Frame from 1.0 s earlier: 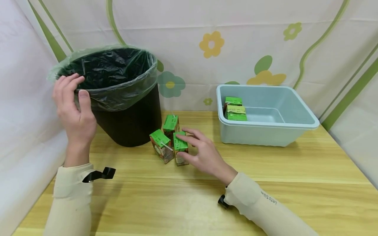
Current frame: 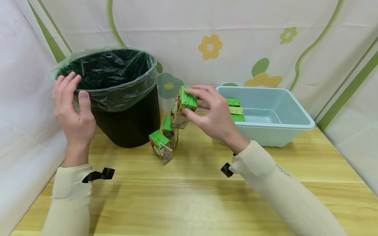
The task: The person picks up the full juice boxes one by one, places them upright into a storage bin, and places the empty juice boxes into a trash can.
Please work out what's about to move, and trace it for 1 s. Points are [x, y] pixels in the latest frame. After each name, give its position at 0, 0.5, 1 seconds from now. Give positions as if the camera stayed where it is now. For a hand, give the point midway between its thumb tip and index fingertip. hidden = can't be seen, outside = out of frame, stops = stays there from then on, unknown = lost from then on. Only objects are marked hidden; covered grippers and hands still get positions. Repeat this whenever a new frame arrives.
green-topped juice box: [183, 107] [174, 82] [166, 61]
right hand: [183, 100] [181, 73] [176, 52]

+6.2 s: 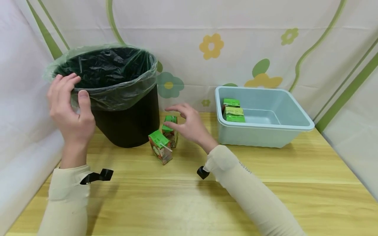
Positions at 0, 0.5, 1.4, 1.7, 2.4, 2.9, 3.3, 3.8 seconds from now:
green-topped juice box: [170, 131] [170, 131] [172, 131] [172, 125] [168, 109] [166, 95] [163, 79] [161, 58]
right hand: [163, 116] [165, 127] [168, 126] [167, 119] [167, 102] [165, 85] [167, 66] [169, 43]

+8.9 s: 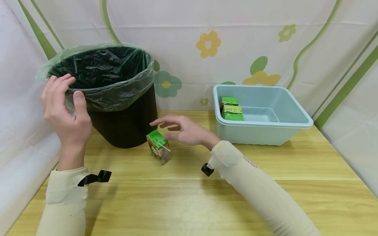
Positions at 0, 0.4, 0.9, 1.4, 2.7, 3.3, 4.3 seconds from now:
green-topped juice box: [158, 146] [158, 146] [158, 147] [161, 142] [155, 101] [153, 80] [147, 55]
right hand: [157, 131] [158, 141] [156, 145] [157, 138] [158, 89] [164, 64] [165, 34]

